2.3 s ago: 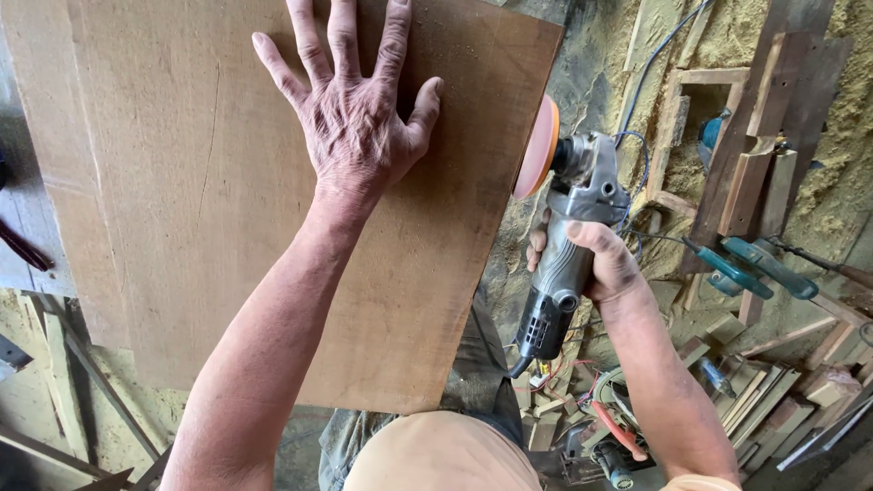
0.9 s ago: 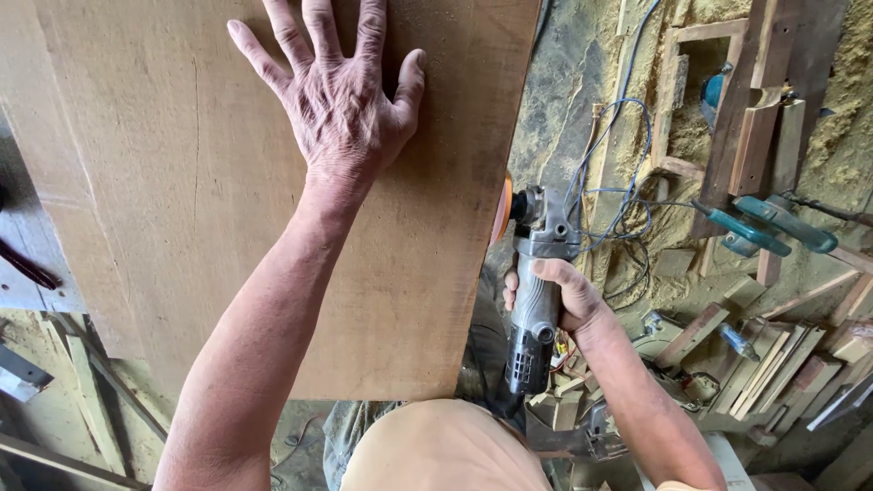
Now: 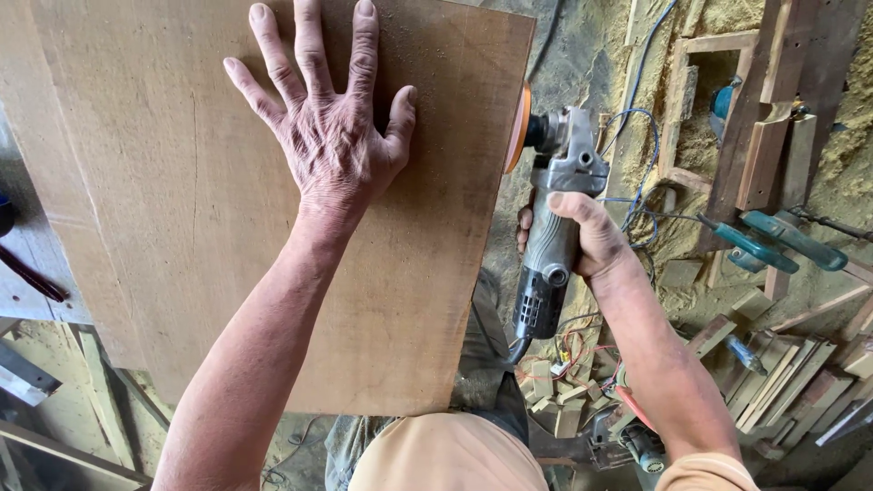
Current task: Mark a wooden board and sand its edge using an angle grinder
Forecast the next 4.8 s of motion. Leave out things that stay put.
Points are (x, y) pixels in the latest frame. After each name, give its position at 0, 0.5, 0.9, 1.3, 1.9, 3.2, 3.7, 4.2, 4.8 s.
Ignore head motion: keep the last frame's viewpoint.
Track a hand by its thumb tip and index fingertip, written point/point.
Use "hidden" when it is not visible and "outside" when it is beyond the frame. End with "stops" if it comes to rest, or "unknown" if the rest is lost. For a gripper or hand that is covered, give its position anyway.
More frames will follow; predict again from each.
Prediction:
gray angle grinder with orange sanding disc: (554, 222) (571, 165) (562, 220) (553, 265) (525, 333) (533, 285) (560, 216) (547, 286) (513, 371)
left hand: (410, 89)/(367, 6) (411, 93)/(366, 11) (410, 94)/(365, 11) (409, 92)/(366, 14) (408, 89)/(365, 32) (403, 80)/(358, 7) (405, 79)/(360, 5) (405, 79)/(359, 5) (387, 72)/(351, 2)
right hand: (554, 205)/(533, 200) (572, 152)/(545, 145) (561, 210)/(535, 192) (552, 253)/(527, 242) (522, 333)/(503, 321) (526, 272)/(509, 273) (553, 201)/(536, 183) (540, 279)/(524, 267) (504, 362)/(488, 346)

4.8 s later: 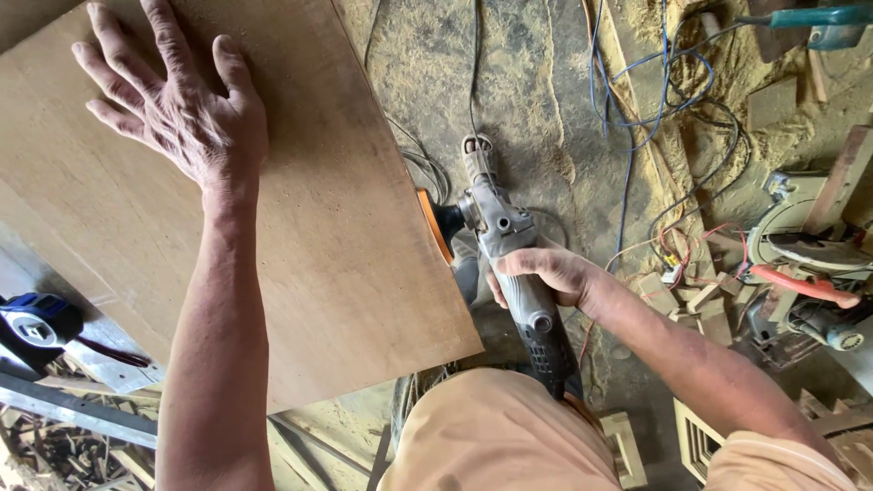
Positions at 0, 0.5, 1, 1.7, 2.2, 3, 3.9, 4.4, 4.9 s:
gray angle grinder with orange sanding disc: (521, 277) (519, 285) (495, 212) (476, 154) (460, 95) (438, 25) (488, 184) (517, 271) (505, 234)
right hand: (502, 271)/(489, 264) (506, 279)/(496, 282) (476, 202)/(470, 212) (458, 143)/(452, 152) (438, 77)/(428, 96) (420, 16)/(420, 28) (471, 175)/(461, 182) (501, 263)/(492, 263) (487, 225)/(479, 229)

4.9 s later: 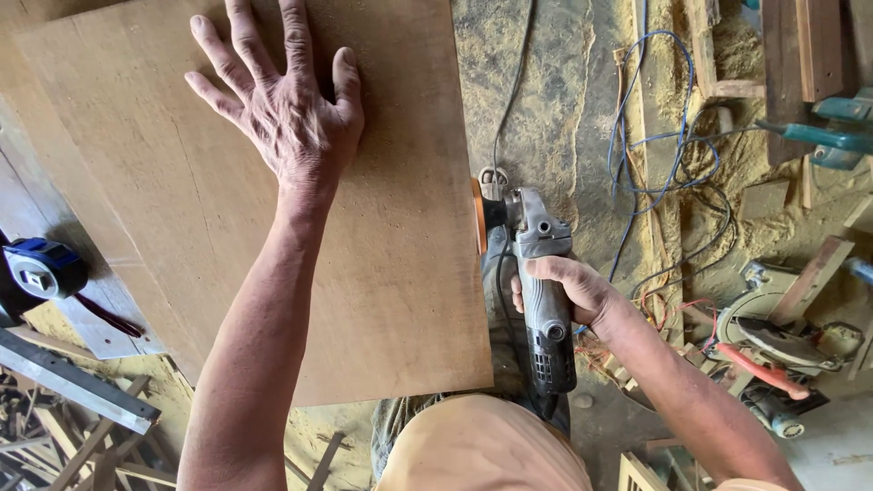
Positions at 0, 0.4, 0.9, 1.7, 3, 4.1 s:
gray angle grinder with orange sanding disc: (544, 282) (545, 257) (541, 203) (534, 139) (527, 60) (535, 154)
right hand: (530, 271)/(517, 272) (529, 244)/(518, 243) (530, 189)/(513, 199) (526, 120)/(505, 138) (519, 37)/(497, 45) (525, 138)/(508, 141)

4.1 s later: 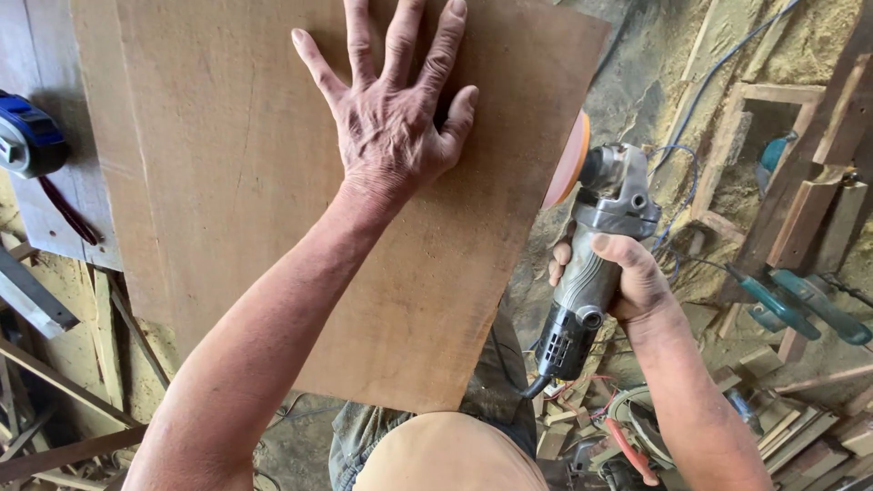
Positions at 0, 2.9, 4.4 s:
gray angle grinder with orange sanding disc: (595, 259) (498, 415) (600, 205)
left hand: (473, 89)/(458, 7) (442, 70)/(423, 53) (463, 79)/outside
right hand: (597, 246)/(572, 230) (494, 403)/(484, 398) (604, 183)/(576, 189)

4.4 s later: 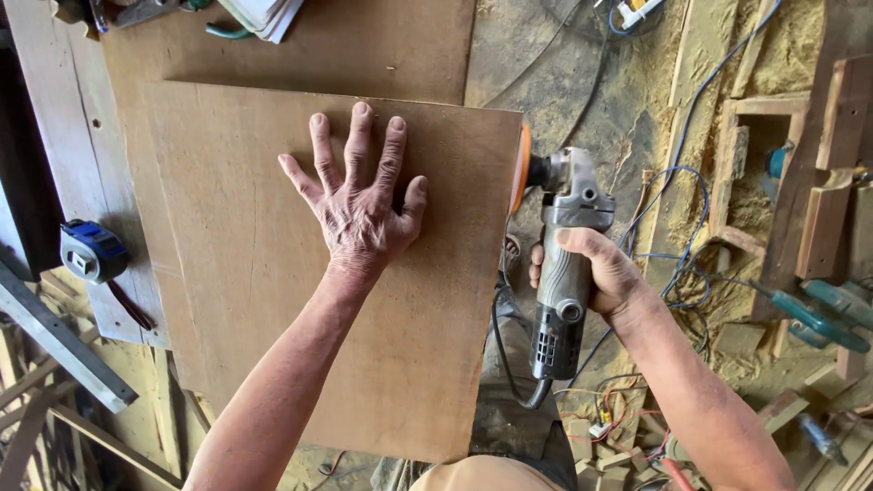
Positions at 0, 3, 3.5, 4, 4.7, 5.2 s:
gray angle grinder with orange sanding disc: (566, 259) outside (522, 476) (541, 383) (572, 244) (564, 300)
left hand: (421, 176)/(398, 122) (393, 284)/(392, 281) unknown
right hand: (563, 240)/(544, 245) (508, 484)/(499, 474) (511, 462)/(501, 452) (536, 370)/(522, 362) (571, 227)/(550, 221) (555, 292)/(546, 266)

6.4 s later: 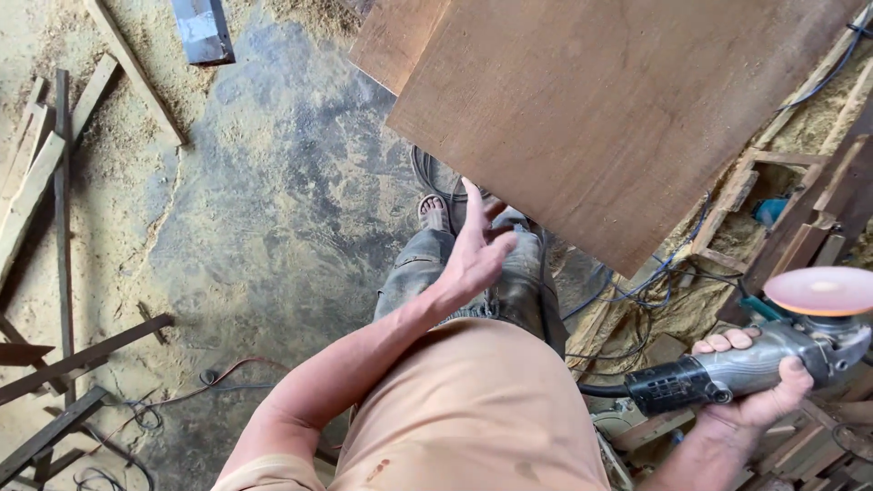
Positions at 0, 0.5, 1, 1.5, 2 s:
gray angle grinder with orange sanding disc: (761, 366) (808, 355) outside outside outside
square brown wooden board: (634, 55) (634, 55) (646, 4) (545, 44) outside
left hand: (510, 238)/(465, 168) (615, 326)/(640, 293) (628, 266)/(659, 242) (445, 278)/(443, 238) outside
right hand: (791, 366)/(754, 338) (849, 364)/(808, 324) outside outside outside

